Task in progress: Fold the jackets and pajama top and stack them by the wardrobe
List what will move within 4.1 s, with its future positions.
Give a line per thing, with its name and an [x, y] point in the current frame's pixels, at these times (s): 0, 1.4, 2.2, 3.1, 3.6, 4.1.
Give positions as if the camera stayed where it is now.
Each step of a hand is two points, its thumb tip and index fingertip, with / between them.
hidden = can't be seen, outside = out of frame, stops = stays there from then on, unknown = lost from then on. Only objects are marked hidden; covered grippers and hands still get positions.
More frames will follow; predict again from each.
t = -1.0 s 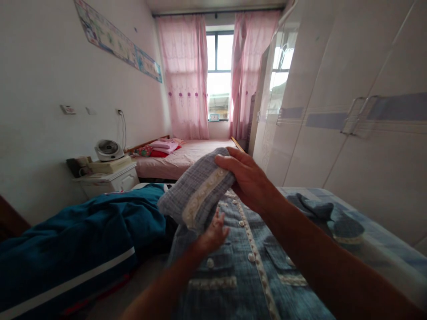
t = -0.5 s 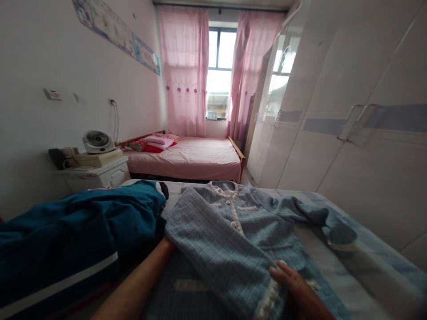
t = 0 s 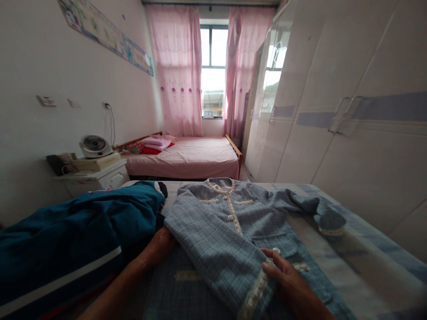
light blue tweed jacket with lace trim: [240, 242] [235, 235] [230, 243] [223, 228] [225, 226] [225, 226]
left hand: [180, 233]/[183, 229] [224, 249]/[227, 233] [199, 217]/[207, 231] [192, 237]/[200, 229] [199, 230]/[202, 217] [199, 233]/[201, 221]
right hand: [263, 260]/[255, 253] [313, 180]/[312, 174] [273, 232]/[265, 218] [251, 188]/[247, 189] [250, 201]/[250, 194] [253, 205]/[255, 199]

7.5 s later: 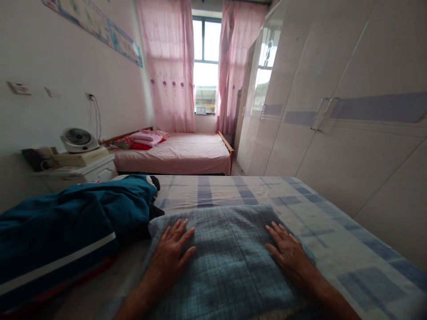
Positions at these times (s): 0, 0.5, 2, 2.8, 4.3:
light blue tweed jacket with lace trim: [228, 258] [226, 259] [263, 238] [264, 244] [277, 244]
left hand: [192, 248]/[193, 228] [156, 267]/[156, 270] [299, 252]/[305, 252] [239, 274]/[252, 272] [254, 283]/[260, 253]
right hand: [267, 243]/[266, 228] [215, 228]/[217, 212] [317, 269]/[304, 243] [271, 205]/[270, 193] [291, 240]/[283, 240]

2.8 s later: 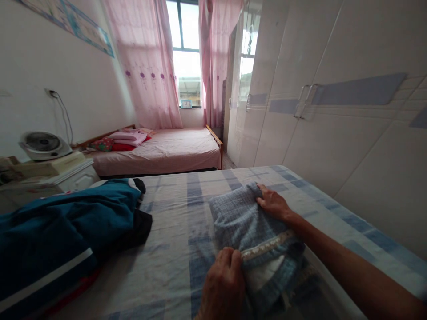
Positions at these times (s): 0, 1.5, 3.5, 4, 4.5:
light blue tweed jacket with lace trim: [254, 238] [265, 238] [260, 191] stops
teal varsity jacket with gray sleeves: [67, 233] [67, 233] [67, 233] [13, 257] [131, 226]
left hand: [232, 270]/[245, 266] [247, 275]/[252, 246] [185, 223]/[185, 210] [19, 223]/[19, 227] [188, 203]/[186, 211]
right hand: [260, 196]/[258, 184] [280, 229]/[273, 229] unknown

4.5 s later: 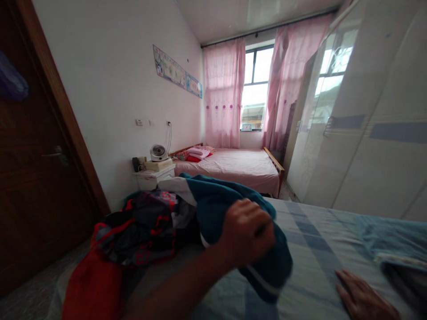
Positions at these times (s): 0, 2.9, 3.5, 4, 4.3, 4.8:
teal varsity jacket with gray sleeves: [240, 227] [286, 274] [285, 267] [274, 268] [272, 266] [272, 259]
left hand: [267, 225]/[262, 232] [218, 238]/[214, 239] [239, 248]/[240, 239] [218, 281]/[215, 270] [209, 205]/[207, 198] [199, 182]/[197, 182]
right hand: [342, 294]/[331, 279] [356, 266]/[359, 268] [397, 301]/[364, 278] outside [321, 286]/[311, 269] [298, 280]/[289, 268]

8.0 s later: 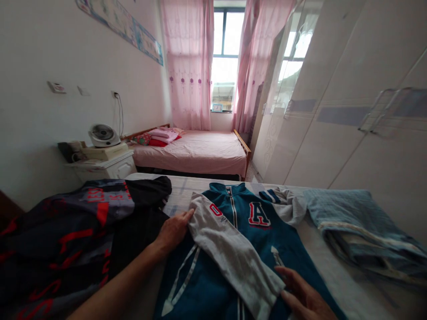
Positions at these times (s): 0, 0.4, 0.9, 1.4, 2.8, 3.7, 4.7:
teal varsity jacket with gray sleeves: [237, 253] [238, 256] [244, 245] [238, 239] [241, 258] [243, 242] [237, 264]
left hand: [182, 223]/[192, 209] [176, 219]/[184, 211] [218, 229]/[221, 218] [230, 248]/[237, 232] [204, 245]/[211, 247] [267, 202]/[262, 199] [189, 277]/[204, 270]
right hand: [280, 286]/[270, 270] [283, 305]/[273, 276] [295, 224]/[291, 218] [290, 183]/[289, 183] [280, 262]/[267, 260] [283, 233]/[283, 230] [284, 246]/[271, 235]

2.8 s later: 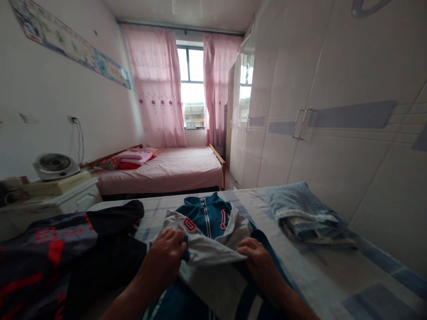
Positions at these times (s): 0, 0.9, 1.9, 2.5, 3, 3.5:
teal varsity jacket with gray sleeves: [213, 262] [217, 248] [210, 269] [206, 263] [207, 256] [208, 251]
left hand: [176, 259]/[184, 259] [235, 206]/[232, 204] [163, 296]/[178, 285] outside [193, 311]/[200, 271] unknown
right hand: [245, 256]/[236, 258] [249, 230]/[250, 228] [250, 242]/[240, 235] [223, 213]/[221, 214] [229, 222]/[230, 212] [222, 203]/[225, 199]

